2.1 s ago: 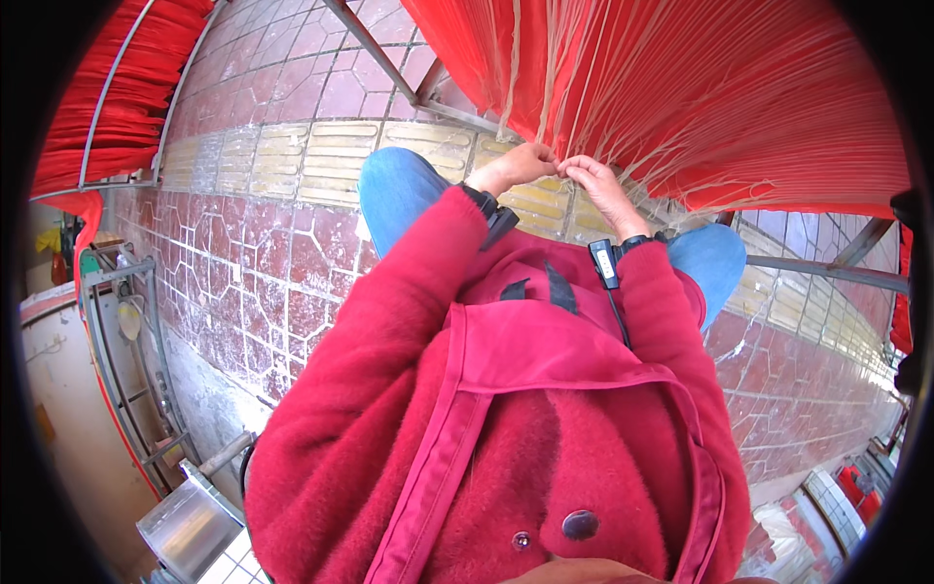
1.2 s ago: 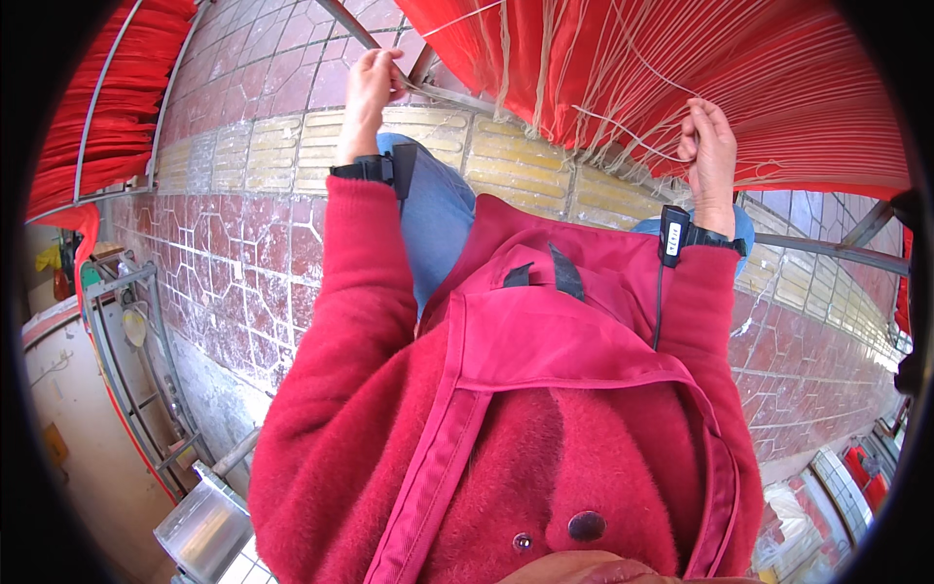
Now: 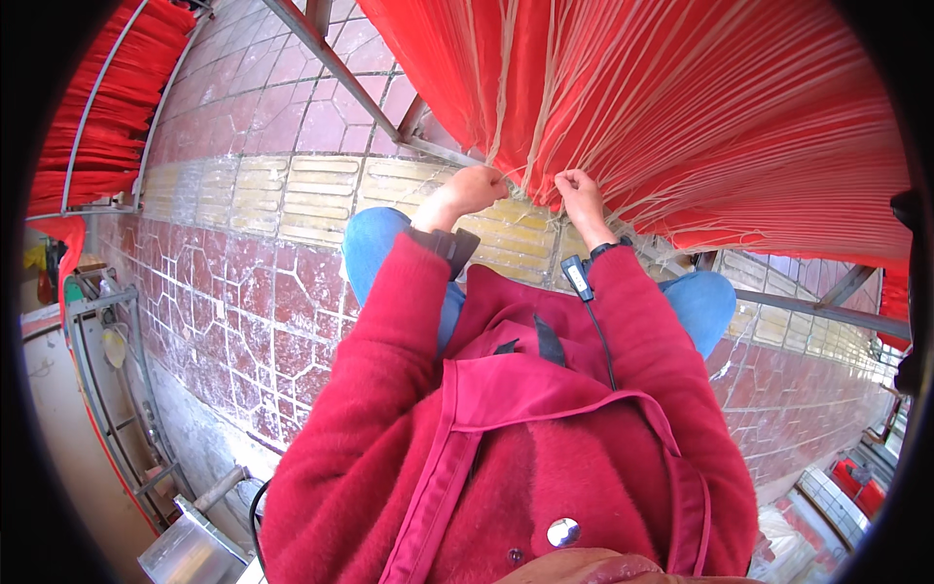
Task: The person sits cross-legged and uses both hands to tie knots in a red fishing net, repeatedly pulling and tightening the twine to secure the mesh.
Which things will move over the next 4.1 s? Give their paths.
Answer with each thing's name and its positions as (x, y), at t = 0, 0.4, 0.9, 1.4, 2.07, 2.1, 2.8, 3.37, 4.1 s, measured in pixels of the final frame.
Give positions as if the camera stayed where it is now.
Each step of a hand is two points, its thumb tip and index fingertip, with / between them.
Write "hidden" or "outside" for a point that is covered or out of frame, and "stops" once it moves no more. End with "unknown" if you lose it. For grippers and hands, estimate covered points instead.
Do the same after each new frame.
left hand: (503, 188)/(499, 193) (510, 185)/(503, 185) (509, 180)/(503, 179) (512, 181)/(504, 181) (513, 179)/(506, 180) (514, 179)/(506, 179) (515, 180)/(507, 182) (517, 183)/(508, 185) (524, 188)/(517, 187)
right hand: (558, 176)/(560, 177) (567, 160)/(566, 173) (563, 166)/(553, 180) (554, 162)/(559, 163) (560, 181)/(561, 185) (561, 183)/(563, 186) (570, 171)/(567, 173) (576, 157)/(568, 161) (569, 170)/(558, 171)

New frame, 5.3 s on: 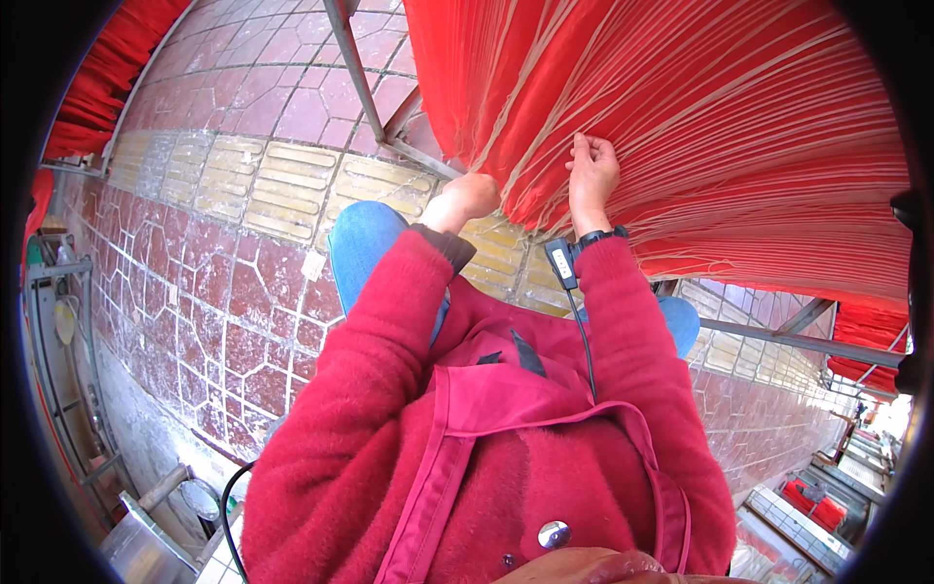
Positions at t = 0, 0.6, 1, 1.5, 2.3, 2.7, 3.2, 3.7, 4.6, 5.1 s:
bunch of thin beige strands: (552, 146) (565, 155) (560, 165) (563, 153) (566, 149) (580, 135) (585, 136) (579, 145) (587, 147) (580, 155)
left hand: (496, 198)/(489, 198) (498, 181)/(492, 181) (498, 185)/(486, 171) (554, 169)/(557, 156) (554, 174)/(551, 165) (578, 148)/(574, 127) (575, 149)/(571, 139) (568, 155)/(563, 148) (580, 148)/(576, 139) (563, 132)/(554, 129)
right hand: (580, 134)/(580, 140) (586, 179)/(585, 181) (576, 209)/(577, 211) (573, 164)/(570, 167) (585, 155)/(579, 141) (584, 161)/(587, 138) (592, 166)/(594, 144) (582, 161)/(583, 153) (592, 160)/(588, 162) (600, 180)/(594, 183)

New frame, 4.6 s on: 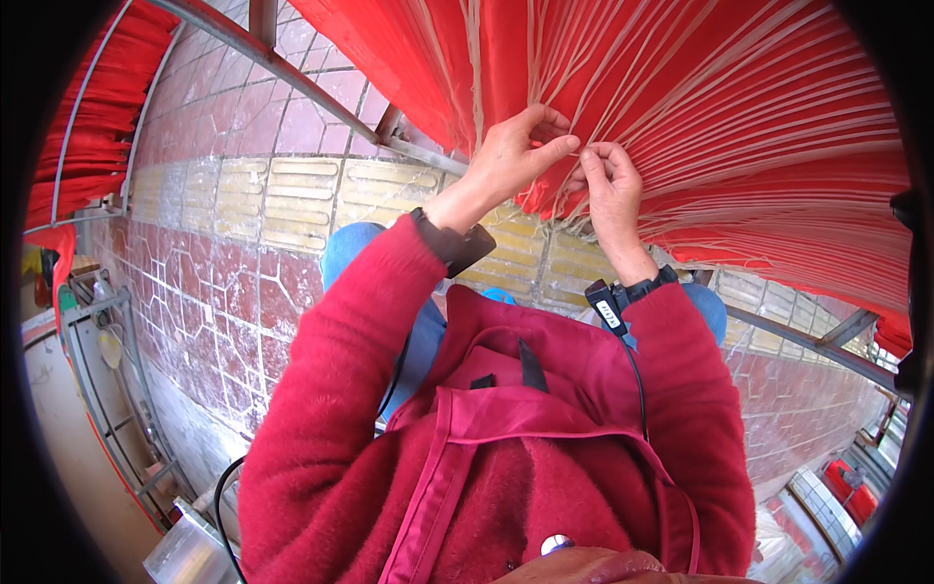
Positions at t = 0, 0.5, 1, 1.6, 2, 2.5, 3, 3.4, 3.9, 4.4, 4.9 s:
bunch of thin beige strands: (576, 134) (569, 147) (583, 137) (582, 127) (581, 114) (590, 91) (585, 91) (585, 107) (569, 129) (546, 139) (564, 177)
left hand: (566, 139)/(562, 126) (544, 120)/(534, 116) (572, 132)/(566, 116) (571, 128)/(570, 115) (575, 110)/(571, 92) (593, 94)/(581, 85) (584, 81)/(572, 79) (577, 100)/(566, 96) (563, 127)/(560, 127) (535, 136)/(536, 136) (548, 188)/(557, 177)
right hand: (585, 150)/(583, 152) (597, 177)/(590, 181) (585, 151)/(582, 154) (596, 131)/(590, 130) (594, 131)/(582, 122) (576, 138)/(574, 121) (576, 138)/(569, 118) (598, 132)/(580, 116) (578, 153)/(566, 140) (553, 162)/(552, 147) (567, 182)/(561, 174)

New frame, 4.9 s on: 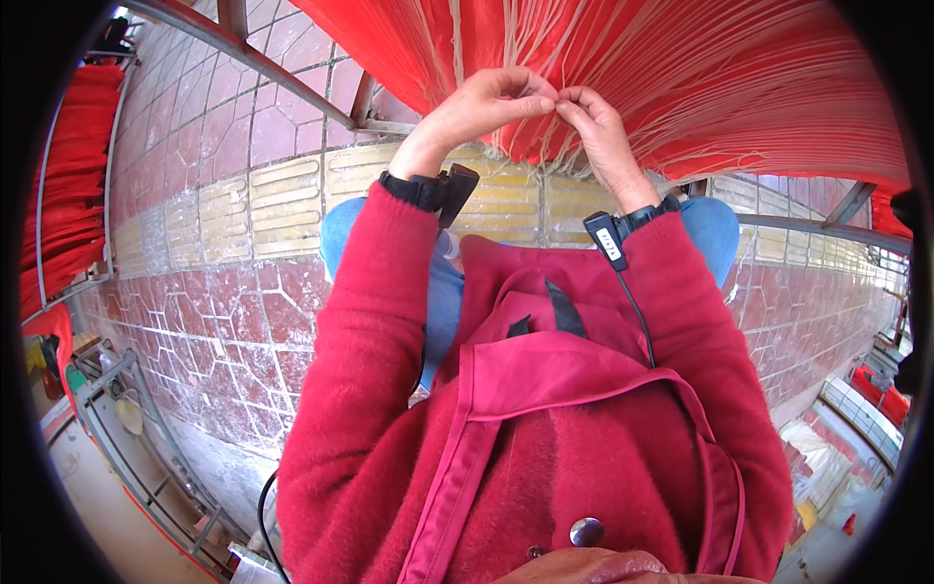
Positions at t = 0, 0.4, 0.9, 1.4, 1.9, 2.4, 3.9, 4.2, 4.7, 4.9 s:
bunch of thin beige strands: (558, 96) (536, 101) (526, 106) (521, 113) (518, 119) (518, 125) (515, 106) (513, 120) (512, 134) (512, 132)
left hand: (548, 103)/(552, 96) (522, 114)/(517, 109) (511, 112)/(505, 105) (511, 128)/(508, 114) (494, 120)/(487, 114) (495, 131)/(487, 122) (513, 142)/(505, 138) (512, 157)/(508, 154) (499, 157)/(495, 160) (474, 148)/(469, 159)
right hand: (560, 103)/(552, 98) (553, 110)/(549, 104) (545, 116)/(539, 111) (538, 132)/(535, 128) (546, 130)/(542, 130) (544, 142)/(539, 141) (657, 117)/(619, 100) (531, 126)/(526, 117) (541, 138)/(537, 138) (569, 125)/(563, 125)

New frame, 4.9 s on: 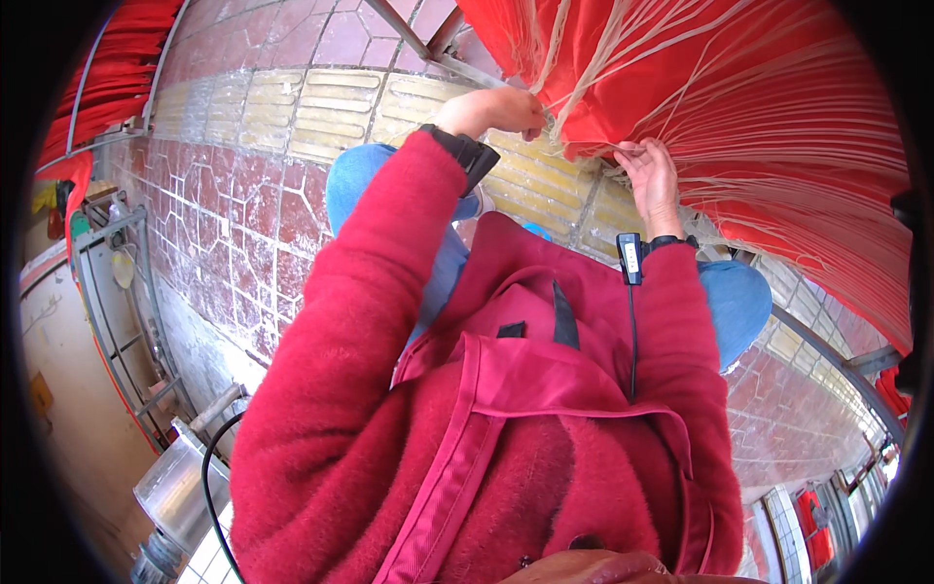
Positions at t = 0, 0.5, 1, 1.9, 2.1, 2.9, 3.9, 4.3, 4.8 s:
bunch of thin beige strands: (587, 124) (584, 133) (591, 118) (604, 100) (603, 104) (592, 125) (600, 113) (580, 116) (595, 105)
left hand: (541, 124)/(531, 133) (543, 150)/(534, 147) (577, 123)/(566, 128) (484, 27)/(483, 37) (512, 65)/(498, 66) (553, 122)/(557, 127) (563, 104)/(559, 112) (523, 75)/(535, 84) (540, 53)/(555, 65)
right hand: (649, 141)/(642, 139) (620, 151)/(611, 156) (624, 151)/(612, 160) (675, 146)/(652, 154) (652, 143)/(637, 152) (583, 191)/(584, 188) (619, 145)/(614, 142) (611, 162)/(605, 158) (656, 170)/(648, 163)

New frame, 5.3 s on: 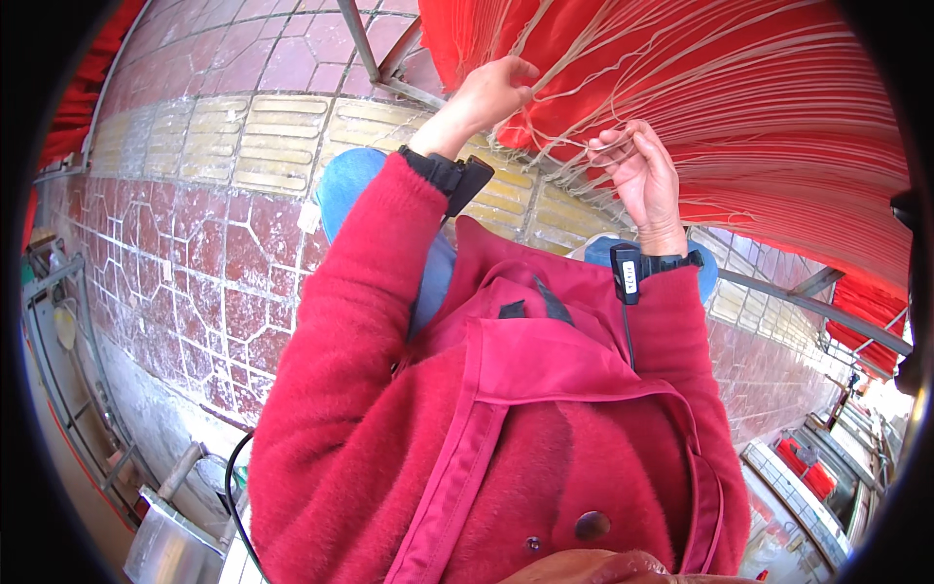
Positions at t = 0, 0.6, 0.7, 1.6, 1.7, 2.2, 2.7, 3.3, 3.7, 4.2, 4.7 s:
bunch of thin beige strands: (576, 128) (583, 133) (585, 132) (588, 124) (581, 125) (579, 131) (576, 132) (573, 130) (554, 138) (548, 139) (577, 112)
left hand: (530, 91)/(530, 74) (568, 149)/(575, 139) (570, 150)/(572, 141) (581, 127)/(572, 134) (581, 125)/(574, 132) (574, 130)/(568, 134) (574, 131)/(567, 134) (564, 118)/(556, 121) (536, 139)/(532, 134) (533, 142)/(533, 134) (579, 97)/(575, 78)
right hand: (640, 135)/(629, 131) (626, 127)/(614, 122) (628, 126)/(615, 120) (609, 139)/(610, 119) (588, 139)/(584, 118) (590, 143)/(587, 139) (576, 141)/(579, 141) (581, 146)/(583, 146) (546, 177)/(548, 173) (537, 177)/(537, 161) (564, 142)/(568, 124)

